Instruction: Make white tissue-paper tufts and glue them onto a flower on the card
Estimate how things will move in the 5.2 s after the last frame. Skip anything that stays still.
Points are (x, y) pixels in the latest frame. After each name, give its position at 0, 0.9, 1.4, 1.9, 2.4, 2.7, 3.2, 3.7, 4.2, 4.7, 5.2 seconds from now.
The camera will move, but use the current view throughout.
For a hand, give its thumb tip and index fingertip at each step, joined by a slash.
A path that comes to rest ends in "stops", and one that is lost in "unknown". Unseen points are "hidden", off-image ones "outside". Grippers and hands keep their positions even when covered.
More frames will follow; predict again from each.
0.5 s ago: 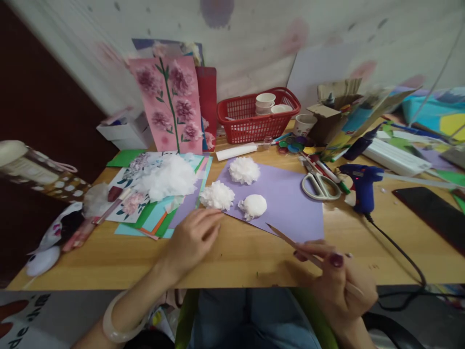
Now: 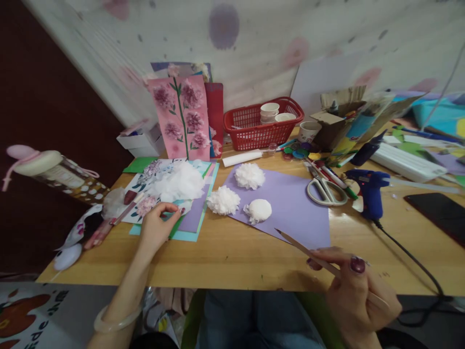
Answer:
thin pointed wooden stick: (312, 264) (305, 269) (309, 266) (316, 270) (323, 260) (318, 256) (309, 253) (305, 255) (284, 241) (277, 240) (307, 253)
small white tissue piece: (184, 207) (253, 244) (255, 246) (256, 249) (258, 227) (263, 227) (262, 225) (262, 226) (266, 223) (261, 223) (260, 223)
left hand: (181, 211)/(178, 214) (247, 244)/(250, 243) (250, 248)/(250, 245) (256, 250)/(260, 245) (253, 230)/(260, 230) (264, 230)/(269, 230) (261, 228)/(264, 227) (260, 230)/(261, 228) (250, 242)/(252, 240) (245, 241)/(249, 239) (226, 235)/(232, 234)

